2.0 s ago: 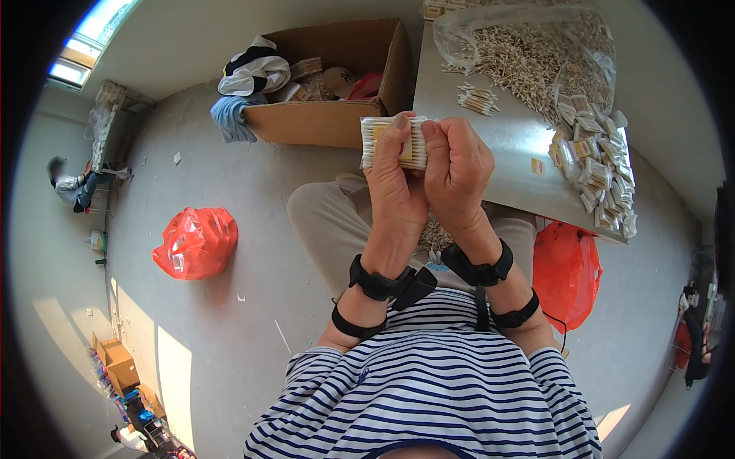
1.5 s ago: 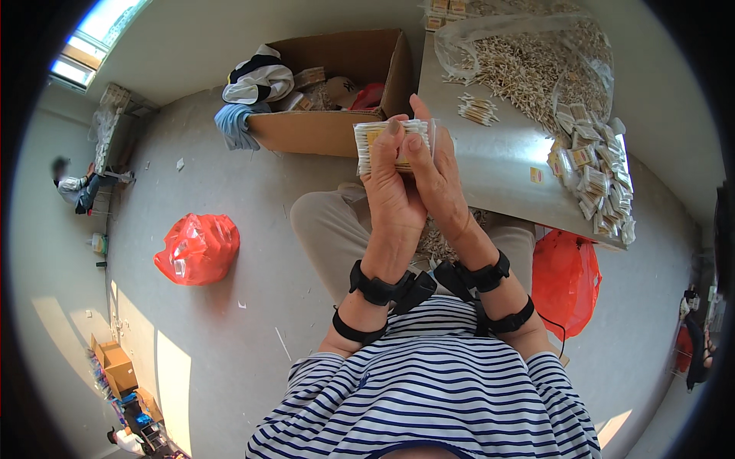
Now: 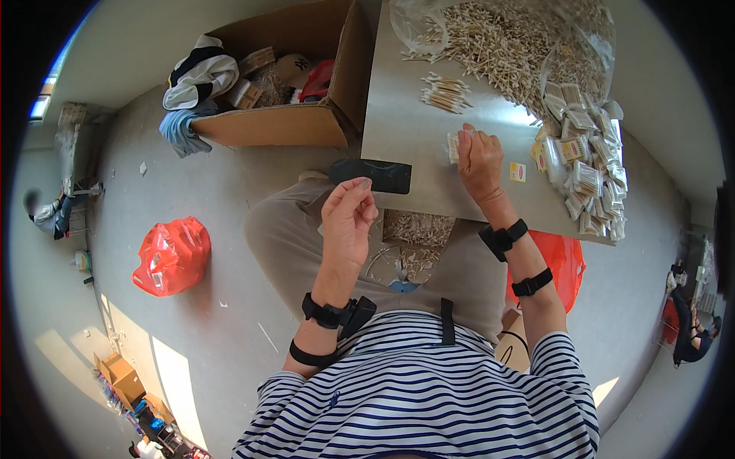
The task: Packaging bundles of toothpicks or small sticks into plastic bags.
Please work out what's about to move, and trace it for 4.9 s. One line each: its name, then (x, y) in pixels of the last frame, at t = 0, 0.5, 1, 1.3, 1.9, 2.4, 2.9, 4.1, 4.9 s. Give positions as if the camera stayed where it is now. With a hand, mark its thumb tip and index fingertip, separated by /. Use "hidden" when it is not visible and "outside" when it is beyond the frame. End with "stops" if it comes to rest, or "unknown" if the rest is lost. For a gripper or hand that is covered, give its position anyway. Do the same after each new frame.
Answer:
clear bag of cotton swabs with yellow label: (455, 148) (449, 148) (462, 180) (459, 196) (455, 247) (463, 247) (456, 243) (428, 159) (457, 199)
left hand: (364, 187)/(366, 184) (377, 184)/(380, 181) (406, 153)/(424, 170) (416, 169)/(432, 190) (463, 270)/(472, 250) (474, 273)/(475, 271) (475, 270)/(479, 266) (396, 158)/(396, 161) (432, 175)/(448, 185)
right hand: (462, 139)/(463, 134) (453, 144)/(457, 148) (495, 156)/(472, 163) (496, 153)/(459, 168) (479, 196)/(437, 208) (502, 222)/(444, 198) (479, 223)/(460, 209) (446, 128)/(444, 171) (482, 178)/(495, 198)

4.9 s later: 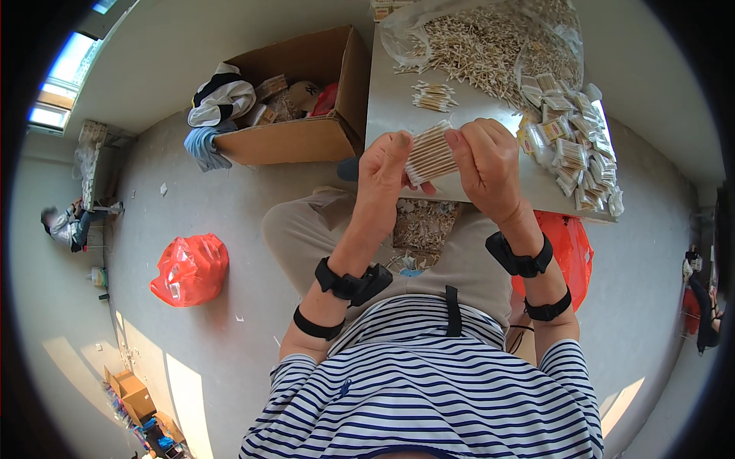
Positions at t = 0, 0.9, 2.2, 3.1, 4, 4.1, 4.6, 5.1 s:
clear bag of cotton swabs with yellow label: (432, 154) (431, 155) (433, 140) (436, 185) (453, 206) (453, 210) (447, 214) (449, 218)
left hand: (406, 133)/(426, 148) (396, 124)/(414, 150) (372, 162)/(382, 172) (425, 154)/(428, 144) (434, 187)/(436, 172) (436, 190)/(440, 177) (429, 191)/(436, 177) (436, 193)/(441, 186)
right hand: (448, 132)/(464, 150) (447, 125)/(428, 128) (433, 137)/(439, 135) (436, 162)/(435, 164) (466, 196)/(473, 186) (463, 199)/(471, 189) (466, 203)/(474, 193) (466, 198)/(472, 198)

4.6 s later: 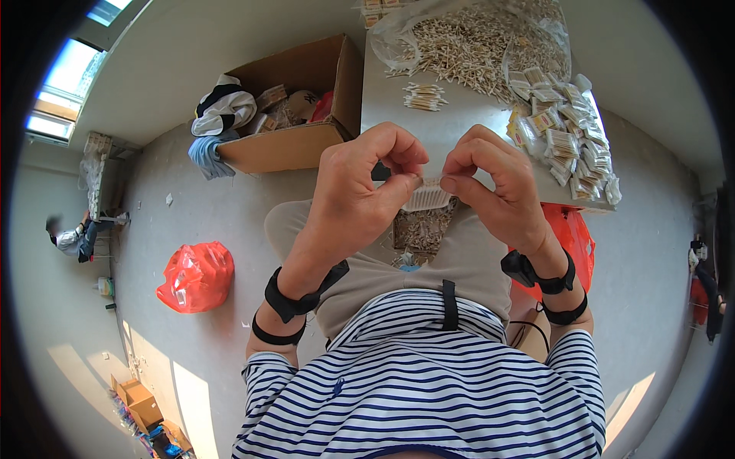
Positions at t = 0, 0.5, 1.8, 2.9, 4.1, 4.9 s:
clear bag of cotton swabs with yellow label: (428, 196) (431, 200) (432, 186) (445, 188) (445, 182) (428, 191)
left hand: (409, 175)/(415, 162) (417, 178)/(421, 169) (405, 163)/(398, 150) (411, 147)/(416, 151) (412, 164)/(414, 151) (404, 193)/(397, 153)
right hand: (448, 186)/(453, 175) (447, 182)/(451, 180) (446, 170)/(443, 154) (466, 145)/(455, 161) (464, 141)/(455, 158) (451, 151)/(438, 167)

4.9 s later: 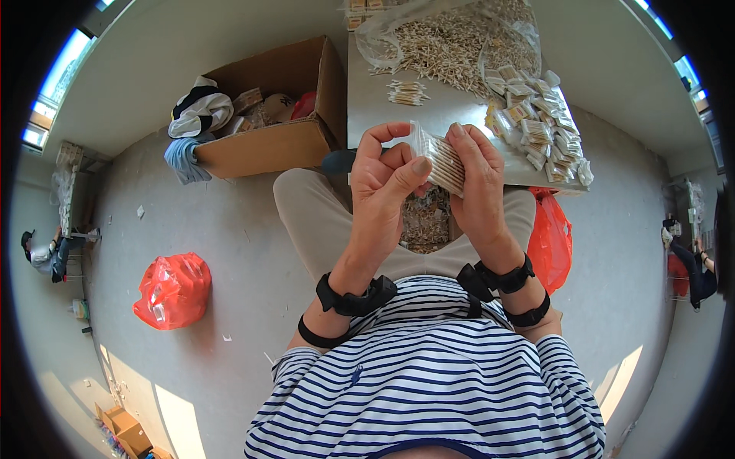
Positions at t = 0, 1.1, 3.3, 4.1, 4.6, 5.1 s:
clear bag of cotton swabs with yellow label: (440, 162) (447, 170) (435, 139) (441, 136) (454, 143) (464, 154)
left hand: (424, 159)/(409, 128) (444, 175)/(444, 162) (416, 123)/(420, 133) (421, 117)/(427, 130) (438, 124)/(443, 132) (450, 125)/(455, 120)
right hand: (458, 126)/(446, 141) (441, 139)/(422, 137) (462, 118)/(438, 110) (470, 127)/(443, 112) (478, 119)/(448, 118) (467, 130)/(443, 128)

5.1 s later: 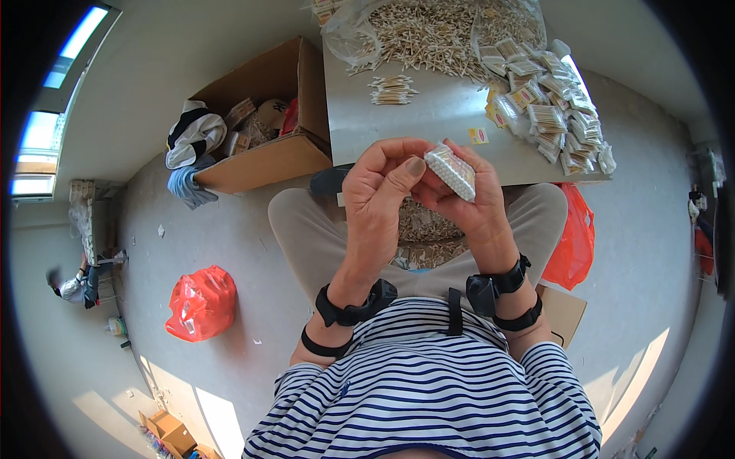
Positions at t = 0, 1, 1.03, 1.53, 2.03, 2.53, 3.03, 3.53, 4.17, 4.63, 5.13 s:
clear bag of cotton swabs with yellow label: (450, 172) (455, 177) (454, 177) (418, 198) (431, 146) (510, 118) (541, 115) (548, 114) (553, 113) (565, 116) hidden
clear bag of cotton swabs with yellow label: (524, 96) (524, 96) (524, 96) (524, 96) (524, 96) (524, 96) (524, 96) (524, 96) (524, 85) (565, 104) (566, 104)
left hand: (414, 159)/(424, 147) (419, 170)/(422, 163) (415, 168)/(419, 163) (363, 129)/(397, 135) (390, 170)/(389, 171) (504, 126)/(495, 121) (525, 118)/(519, 115) (529, 118)/(526, 109) (517, 98)/(509, 81) (554, 113)/(559, 101) (465, 130)/(463, 118)
right hand: (453, 140)/(422, 144) (467, 141)/(439, 149) (469, 141)/(441, 149) (435, 164)/(432, 174) (428, 142)/(433, 149) (535, 112)/(524, 113) (561, 116)/(567, 119) (567, 118)/(575, 122) (549, 128)/(559, 112) (564, 126)/(575, 115) (559, 146)/(563, 150)

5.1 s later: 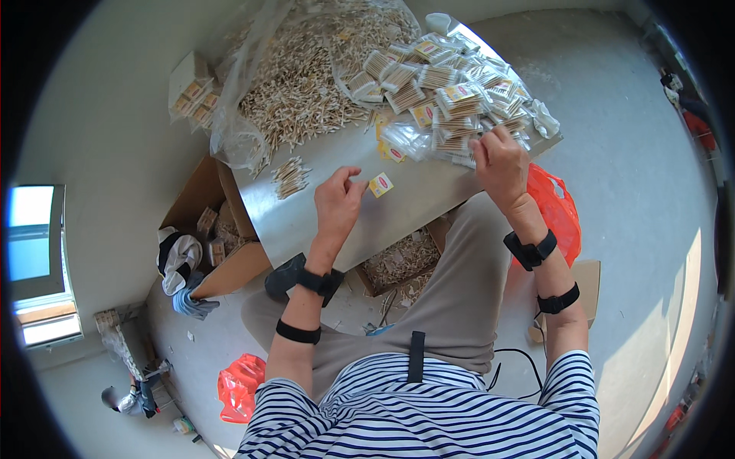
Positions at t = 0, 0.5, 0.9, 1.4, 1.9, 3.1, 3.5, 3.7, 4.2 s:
small bunch of loose cotton swabs: (292, 184) (292, 184) (292, 184) (292, 184) (292, 193) (296, 203) (297, 204) stops
left hand: (362, 188)/(358, 174) (323, 286)/(321, 276) (318, 280)/(316, 270) (316, 273)/(313, 264) (295, 209)/(290, 196) (291, 201)/(292, 200) (297, 189)/(291, 193) (296, 192)/(291, 194) (226, 274)/(227, 272)
right hand: (470, 147)/(479, 148) (380, 205)/(385, 198) (315, 179)/(314, 175) (333, 167)/(332, 166) (314, 199)/(304, 191) (316, 206)/(306, 197) (315, 208)/(304, 198) (318, 207)/(306, 197) (315, 199)/(311, 193)

